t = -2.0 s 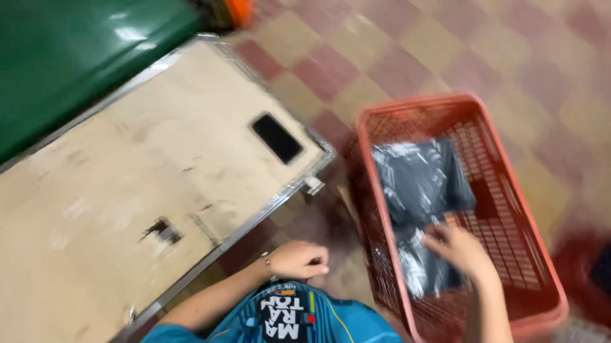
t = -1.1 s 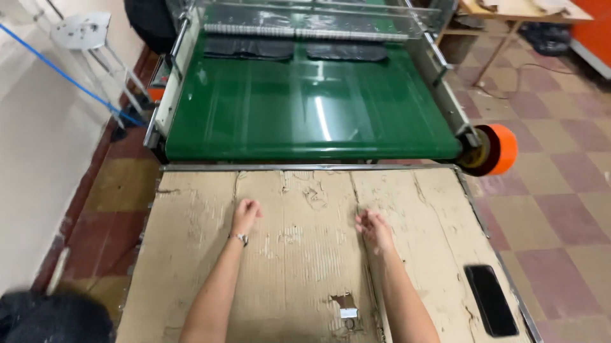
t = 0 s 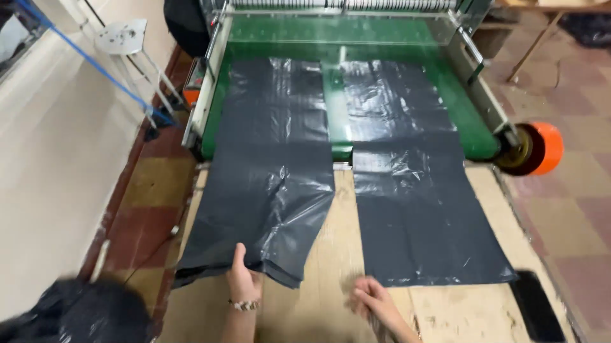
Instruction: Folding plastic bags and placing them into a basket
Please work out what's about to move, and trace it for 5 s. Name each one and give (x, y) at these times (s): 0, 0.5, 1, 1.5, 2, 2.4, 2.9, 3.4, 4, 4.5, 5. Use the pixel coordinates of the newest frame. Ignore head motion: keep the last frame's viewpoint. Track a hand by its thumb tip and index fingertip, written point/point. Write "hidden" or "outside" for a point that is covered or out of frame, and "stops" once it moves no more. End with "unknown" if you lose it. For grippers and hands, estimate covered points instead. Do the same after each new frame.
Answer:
dark gray plastic bag stack: (267, 171) outside (269, 250) (262, 244) (268, 226) (270, 223) (271, 267) (273, 277) (285, 296) (311, 291) (284, 293)
dark gray plastic bag stack: (415, 176) (415, 176) (415, 176) (415, 176) (415, 176) (415, 176) (415, 176) (415, 176) (415, 176) (415, 176) (429, 237)
left hand: (239, 246)/(241, 242) outside (214, 303)/(198, 318) (210, 305)/(203, 308) (288, 258)/(281, 241) (276, 245)/(276, 237) (204, 236)/(213, 238) (287, 264)/(280, 240) outside (267, 282)/(260, 282) (328, 291)/(325, 276)
right hand: (355, 290)/(358, 288) (330, 328)/(334, 332) (338, 249)/(341, 250) (340, 240)/(345, 240) (315, 195)/(324, 194) (311, 168)/(318, 156) (348, 286)/(343, 286) (270, 263)/(272, 241) outside/(259, 331) (334, 316)/(324, 318) (464, 271)/(476, 262)

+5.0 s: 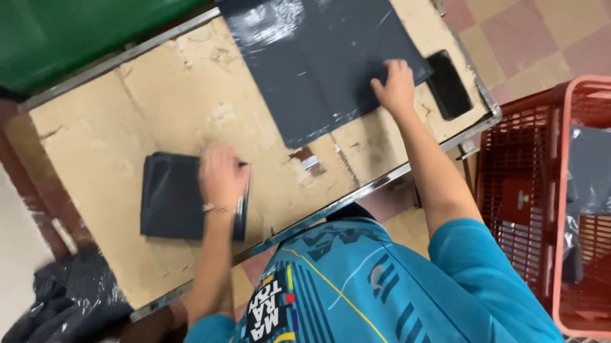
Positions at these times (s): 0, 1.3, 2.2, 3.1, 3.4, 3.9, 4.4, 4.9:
dark gray plastic bag stack: (325, 62) (327, 24) (392, 97) (316, 72) (318, 67) (331, 99) (332, 106) (363, 112)
left hand: (245, 168)/(234, 157) (330, 139)/(314, 114) (330, 240)/(317, 232) (240, 74)/(226, 77) (277, 72)/(260, 68) (224, 113)/(248, 114) (307, 162)/(290, 160) (351, 134)/(351, 142)
right hand: (375, 81)/(385, 65) (384, 49)/(394, 48) (510, 144)/(522, 126) outside (331, 6)/outside (394, 90)/(391, 90) (392, 130)/(386, 121) (361, 181)/(348, 168)

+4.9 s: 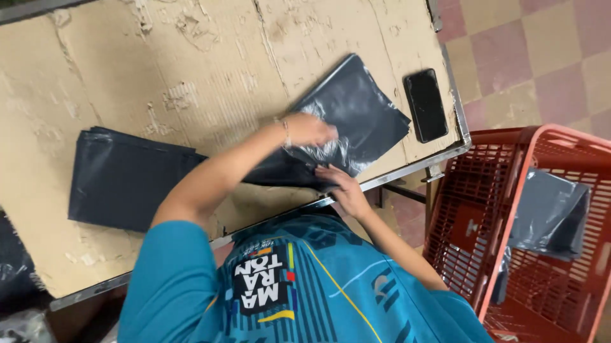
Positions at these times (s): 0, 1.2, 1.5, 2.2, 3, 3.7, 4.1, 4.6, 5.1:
dark gray plastic bag stack: (129, 181) (129, 181) (129, 181) (135, 185) (462, 253) (485, 277) (450, 253) hidden hidden
dark gray plastic bag stack: (339, 129) (194, 157) (150, 170) (140, 179) (456, 247) (484, 276) (451, 253) (495, 264) hidden
left hand: (325, 139)/(323, 147) (115, 190)/(96, 203) (86, 170)/(78, 182) (111, 158)/(73, 145) (436, 273)/(451, 233) (482, 251)/(481, 247) (505, 307)/(512, 299) (342, 236)/(349, 224) (188, 215)/(191, 203)
right hand: (327, 191)/(316, 174) (243, 167)/(244, 147) (181, 181)/(183, 164) (154, 253)/(136, 213) (465, 268)/(459, 270) (501, 282)/(498, 284) (452, 274)/(448, 277) (484, 273)/(490, 296) (479, 186)/(481, 168)

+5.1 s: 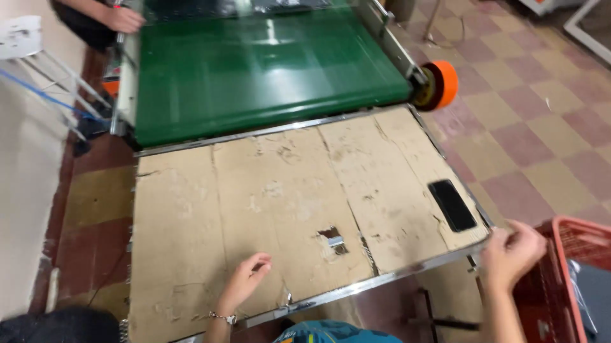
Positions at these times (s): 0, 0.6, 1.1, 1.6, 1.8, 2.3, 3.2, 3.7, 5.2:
dark gray plastic bag stack: hidden hidden hidden hidden outside outside (214, 126) (220, 211) (211, 199)
left hand: (268, 266)/(270, 259) (237, 242)/(237, 243) (239, 241)/(237, 246) (237, 185)/(236, 187) (233, 167)/(232, 170) (218, 139)/(229, 144) (235, 259)/(240, 270) (282, 246)/(262, 229) (127, 280)/(129, 274)
right hand: (505, 236)/(501, 223) (347, 221)/(354, 206) (347, 220)/(354, 205) (349, 168)/(348, 163) (346, 152)/(343, 149) (333, 127)/(328, 128) (308, 214)/(295, 219) (302, 238)/(300, 231) (349, 216)/(351, 216)

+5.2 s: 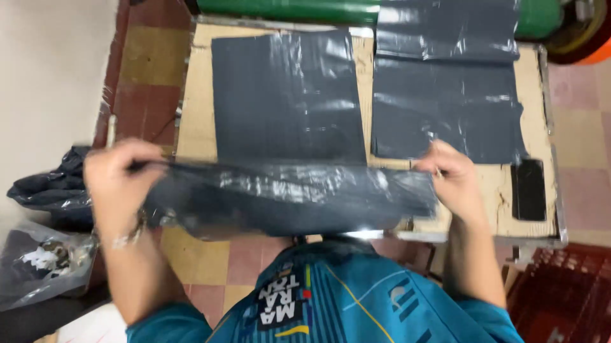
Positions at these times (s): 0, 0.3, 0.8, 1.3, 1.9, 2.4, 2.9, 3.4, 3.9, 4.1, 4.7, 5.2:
dark gray plastic bag stack: (286, 143) (285, 85) (291, 90) (285, 95) (284, 141) (287, 149) (310, 161) (317, 159) (264, 139) stops
dark gray plastic bag stack: (447, 81) (447, 81) (447, 81) (447, 81) (447, 81) (447, 81) (447, 81) (447, 81) (423, 108) (416, 96) (413, 121) (416, 202)
left hand: (160, 164)/(162, 159) (163, 58)/(203, 53) (226, 92)/(215, 91) (277, 100)/(276, 104) (230, 121)/(225, 117) (248, 194)/(243, 194) (274, 135)/(280, 163) (279, 144)/(270, 143) (358, 145)/(366, 114) (375, 141)/(390, 119) (432, 164)/(432, 170) (433, 232)/(431, 236)
right hand: (413, 173)/(415, 173) (350, 56)/(361, 60) (334, 54)/(349, 36) (335, 53)/(343, 40) (347, 164)/(347, 162) (300, 206)/(290, 172) (313, 194)/(321, 197) (334, 174)/(333, 181) (405, 150)/(412, 134) (407, 135)/(413, 136) (443, 182)/(441, 191) outside/(602, 294)

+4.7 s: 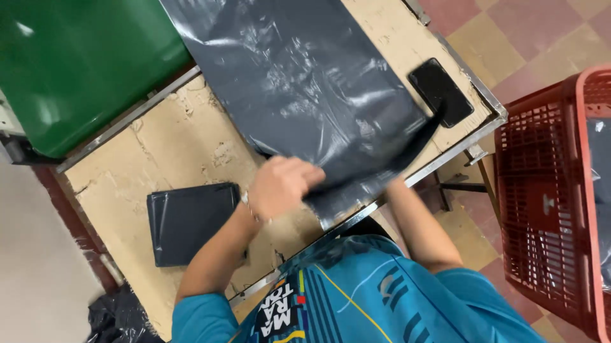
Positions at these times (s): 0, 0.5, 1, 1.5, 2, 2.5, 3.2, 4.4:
dark gray plastic bag stack: (310, 105) (334, 207) (297, 121) (296, 116) (295, 113) (329, 149) (334, 149) (377, 137)
left hand: (317, 176)/(324, 176) (289, 324)/(316, 296) (210, 103)/(212, 112) (212, 108)/(189, 99) (254, 118)/(276, 112) (247, 161)/(250, 157) (334, 223)/(325, 221) (341, 142)/(332, 137)
right hand: (358, 159)/(365, 163) (554, 237)/(518, 217) (327, 36)/(324, 30) (313, 34)/(322, 2) (313, 26)/(312, 13) (397, 130)/(396, 131) (332, 211)/(321, 188) (401, 159)/(403, 155)

